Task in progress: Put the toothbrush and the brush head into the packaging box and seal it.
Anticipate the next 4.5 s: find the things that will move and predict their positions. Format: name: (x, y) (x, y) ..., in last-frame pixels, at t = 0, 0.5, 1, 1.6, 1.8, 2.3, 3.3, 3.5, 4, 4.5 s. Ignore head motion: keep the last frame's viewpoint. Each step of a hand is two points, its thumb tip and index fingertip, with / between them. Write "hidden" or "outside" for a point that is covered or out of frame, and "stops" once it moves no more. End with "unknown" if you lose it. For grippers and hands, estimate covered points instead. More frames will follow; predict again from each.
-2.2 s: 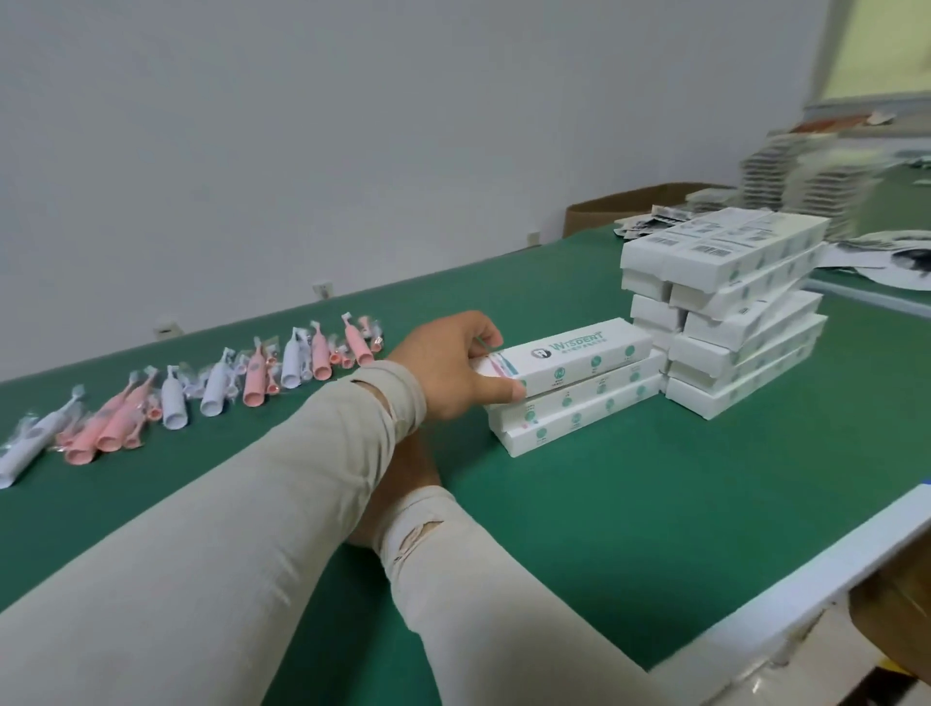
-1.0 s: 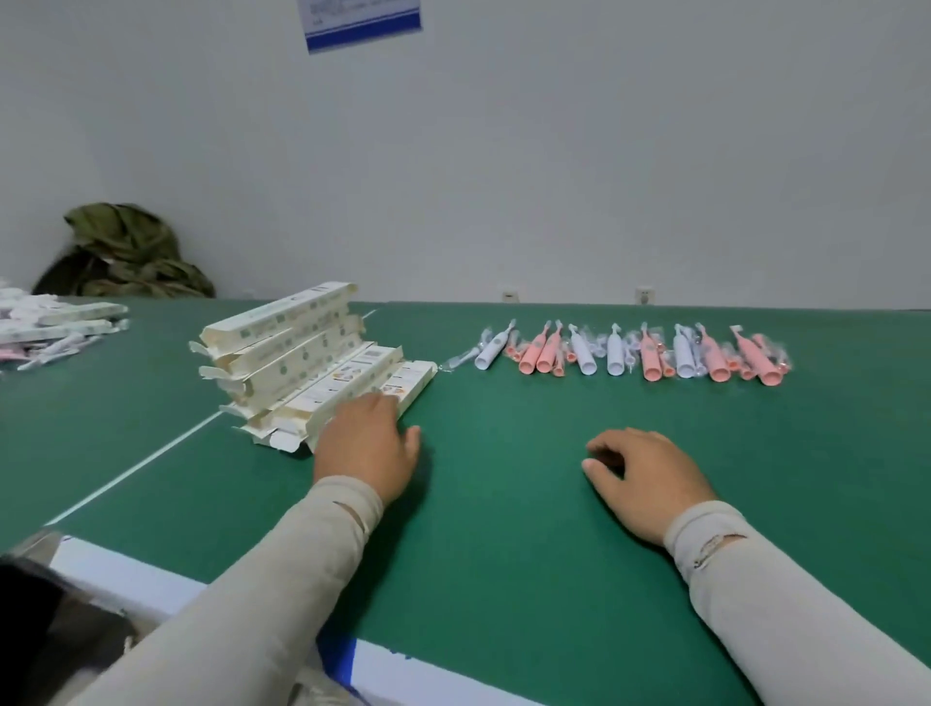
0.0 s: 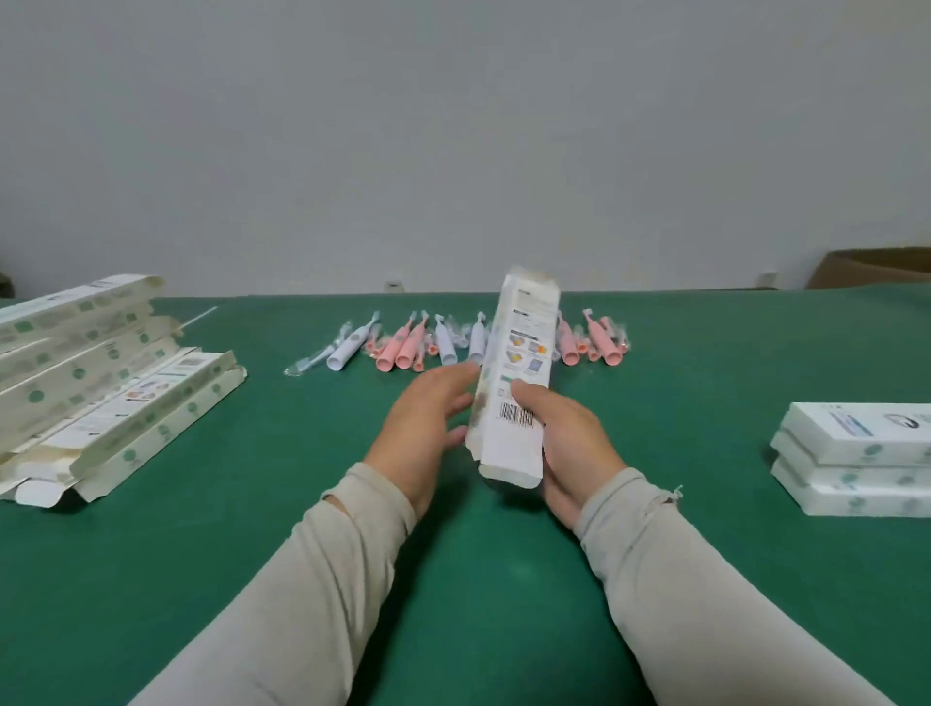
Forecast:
white Wisdent toothbrush box: (516, 378) (376, 399) (415, 365) (370, 389) (378, 375) (390, 383) (420, 341) (504, 375) (507, 401) (491, 411)
left hand: (486, 367)/(498, 371) (377, 342)/(409, 369) (382, 341)/(454, 348) (380, 346)/(422, 356) (401, 340)/(430, 338) (427, 346)/(436, 340) (483, 395)/(450, 370) (485, 453)/(468, 384) (489, 449)/(455, 399) (468, 441)/(440, 390)
right hand: (506, 389)/(489, 384) (448, 409)/(462, 419) (451, 417)/(444, 435) (424, 439)/(435, 422) (431, 430)/(446, 423) (437, 424)/(454, 422) (484, 400)/(491, 394) (528, 367)/(527, 358) (587, 375)/(566, 373) (589, 375)/(593, 361)

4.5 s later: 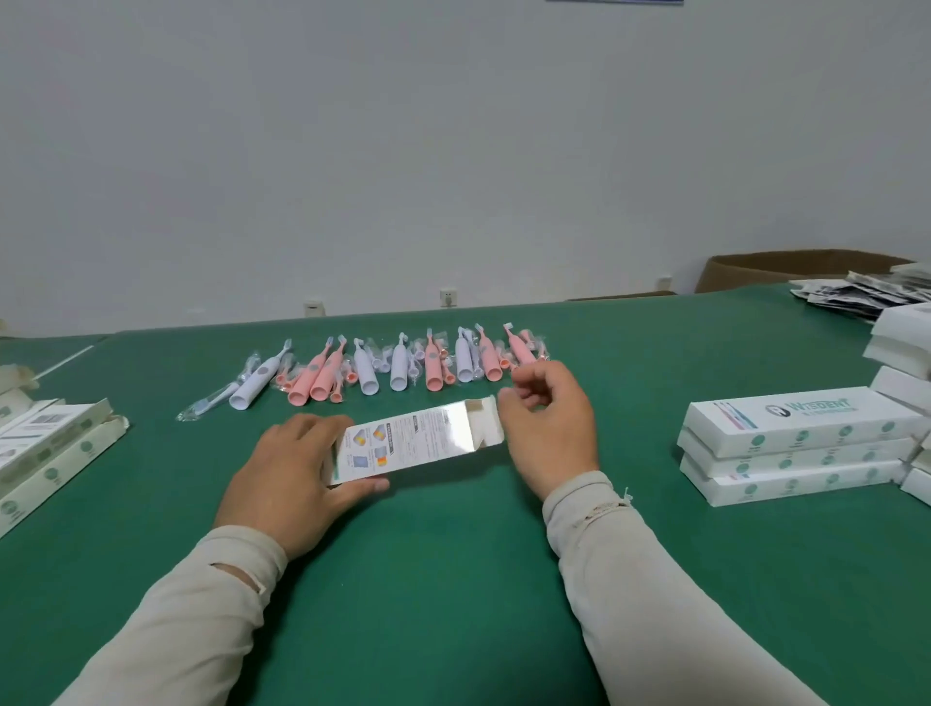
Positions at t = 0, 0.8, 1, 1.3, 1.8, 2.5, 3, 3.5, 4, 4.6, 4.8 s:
white Wisdent toothbrush box: (412, 440) (386, 431) (372, 405) (360, 402) (365, 403) (355, 400) (360, 400) (382, 413) (384, 422) stops
pink electric toothbrush: (519, 348) (519, 348) (519, 348) (519, 348) (529, 367) (518, 369) (521, 389) (462, 459) (480, 453) (519, 417) (523, 425)
left hand: (386, 478)/(354, 423) (369, 465)/(330, 424) (354, 439)/(312, 415) (348, 433)/(309, 411) (353, 435)/(308, 413) (344, 439)/(295, 417) (344, 439)/(299, 419) (363, 454)/(322, 421) (351, 461)/(317, 409) (330, 466)/(316, 404) (326, 463)/(321, 399)
right hand: (506, 393)/(507, 380) (474, 412)/(452, 377) (527, 342)/(529, 323) (522, 333)/(507, 326) (528, 348)/(530, 351) (544, 362)/(528, 356) (512, 405)/(510, 397) (448, 472)/(441, 464) (475, 453)/(456, 438) (491, 421)/(484, 402) (496, 428)/(485, 409)

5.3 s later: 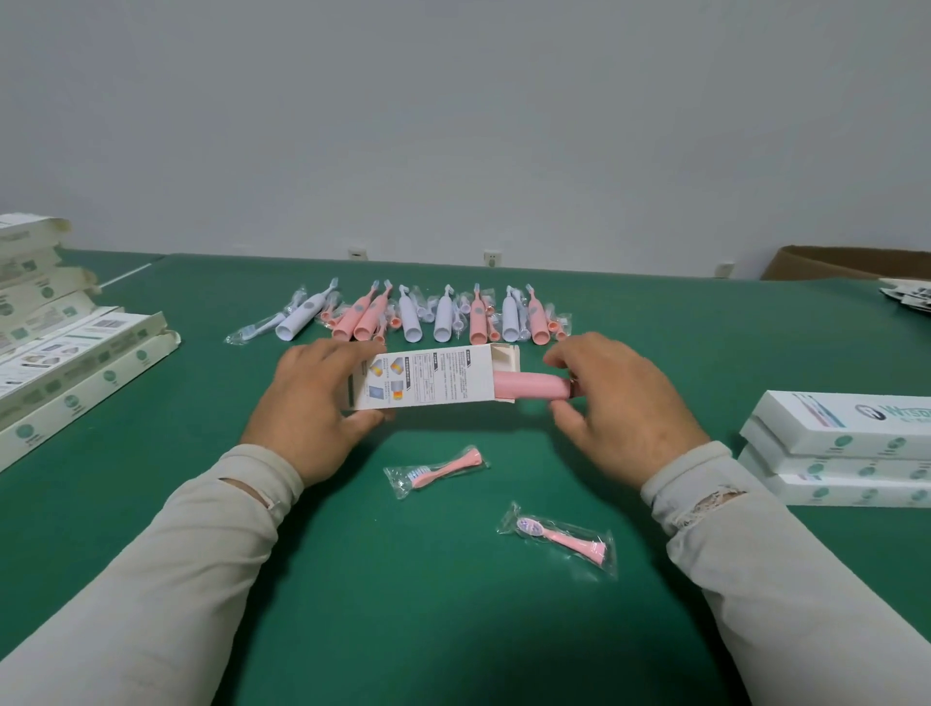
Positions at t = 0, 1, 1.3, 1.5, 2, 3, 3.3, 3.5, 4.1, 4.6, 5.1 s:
white Wisdent toothbrush box: (426, 377) (436, 384) (437, 385) (442, 387) (443, 381) (415, 354) (416, 357) (434, 367) (455, 381) stops
pink electric toothbrush: (553, 387) (508, 392) (513, 397) hidden hidden hidden hidden hidden hidden hidden hidden
pink brush head in clear wrapper: (441, 470) (441, 470) (441, 470) (441, 470) (441, 470) (434, 473) (493, 406) (544, 373) (561, 355) (545, 350) (550, 357)
left hand: (381, 409)/(377, 344) (391, 412)/(390, 345) (394, 415)/(392, 351) (395, 416)/(397, 350) (396, 420)/(398, 356) (361, 388)/(357, 337) (366, 394)/(362, 343) (379, 404)/(378, 347) (404, 412)/(409, 353) (410, 416)/(406, 355) (411, 414)/(407, 356)
right hand: (551, 395)/(545, 369) (531, 388)/(534, 389) (526, 407)/(509, 392) (523, 395)/(510, 392) (525, 376)/(532, 395) (449, 462)/(436, 442) (490, 414)/(471, 374) (541, 366)/(559, 306) (560, 350)/(601, 337) (571, 349)/(586, 355) (575, 354)/(589, 361)

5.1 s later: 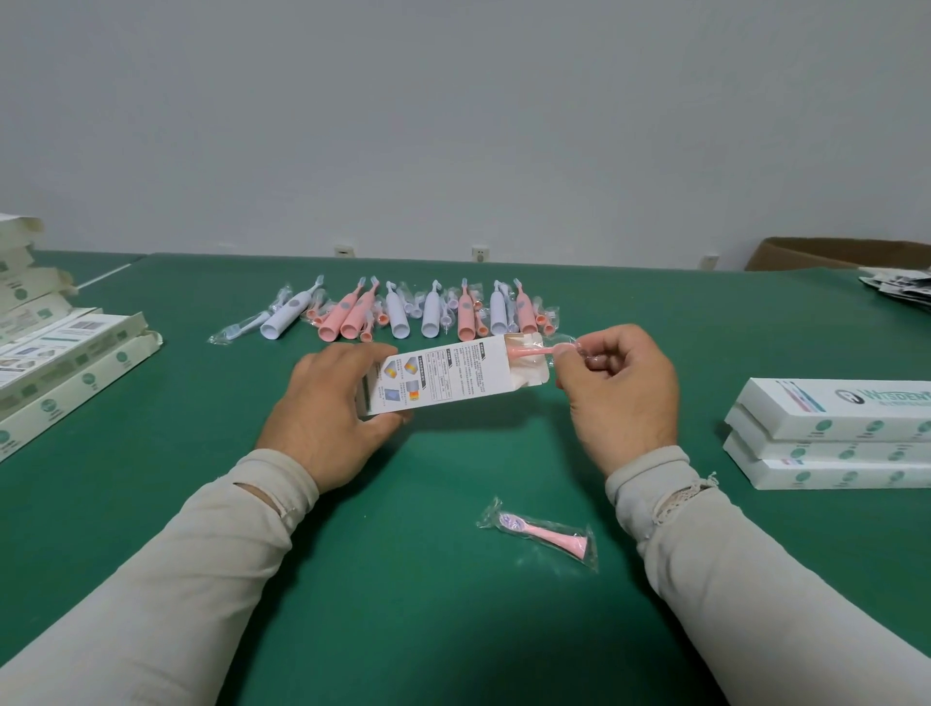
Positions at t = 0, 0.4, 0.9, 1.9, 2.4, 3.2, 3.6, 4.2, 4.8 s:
white Wisdent toothbrush box: (442, 374) (446, 379) (456, 384) (439, 372) (445, 377) (469, 385) (459, 371) stops
pink brush head in clear wrapper: (541, 534) (541, 534) (541, 534) (527, 386) (558, 344) hidden hidden hidden hidden
left hand: (400, 410)/(395, 352) (401, 412)/(399, 351) (409, 417)/(408, 351) (395, 407)/(386, 352) (398, 408)/(393, 350) (419, 417)/(419, 350) (410, 415)/(404, 351) stops
right hand: (562, 346)/(576, 353) (516, 365)/(526, 371) (537, 352)/(523, 380) (540, 341)/(557, 344) (585, 333)/(599, 341) (551, 341)/(551, 360) (566, 359)/(544, 323) (530, 369)/(511, 335) (537, 356)/(543, 321)

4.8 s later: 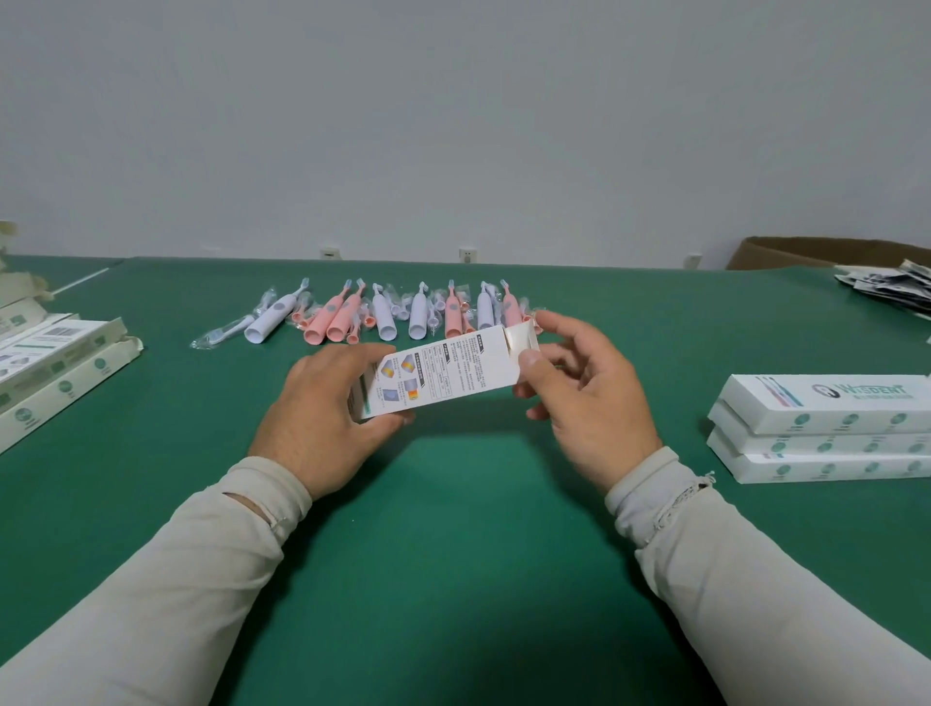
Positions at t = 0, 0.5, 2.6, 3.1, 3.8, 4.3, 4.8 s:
white Wisdent toothbrush box: (439, 371) (449, 368) (810, 498) stops
white Wisdent toothbrush box: (45, 354) (45, 354) (45, 354) (45, 354) (21, 374) (450, 330) (360, 377)
left hand: (403, 412)/(394, 352) (398, 406)/(394, 340) (724, 547)/(700, 520) (286, 486)/(275, 472) outside (432, 448)/(445, 449) (347, 311)/(390, 339)
right hand: (524, 356)/(529, 322) (520, 360)/(530, 364) (672, 337)/(680, 385) (424, 415)/(420, 417) (420, 426)/(417, 436) (436, 363)/(411, 359) (402, 384)/(393, 427)

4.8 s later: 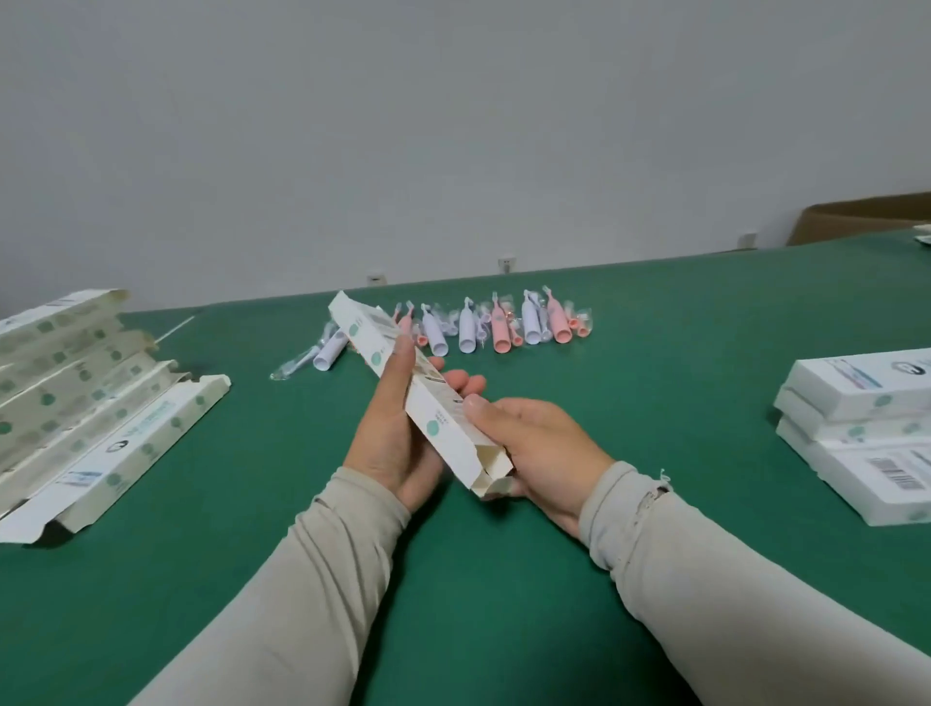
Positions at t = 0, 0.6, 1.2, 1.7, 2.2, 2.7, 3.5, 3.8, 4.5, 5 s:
white Wisdent toothbrush box: (419, 393) (369, 368) (384, 369) (391, 361) (414, 365) (403, 379) (408, 369) (413, 362) (420, 350) (463, 330)
left hand: (407, 335)/(445, 356) (414, 346)/(442, 351) (399, 345)/(450, 369) (433, 348)/(451, 351) (429, 346)/(480, 372) (418, 341)/(477, 362) (424, 344)/(471, 356) (410, 340)/(468, 356) (429, 338)/(479, 361) (481, 415)/(448, 392)
right hand: (462, 396)/(457, 436) (456, 415)/(470, 399) (449, 430)/(461, 445) (464, 410)/(465, 421) (447, 422)/(480, 422) (439, 446)/(442, 424) (471, 408)/(463, 396) (469, 406)/(460, 401) (466, 402)/(483, 390) (540, 340)/(545, 350)

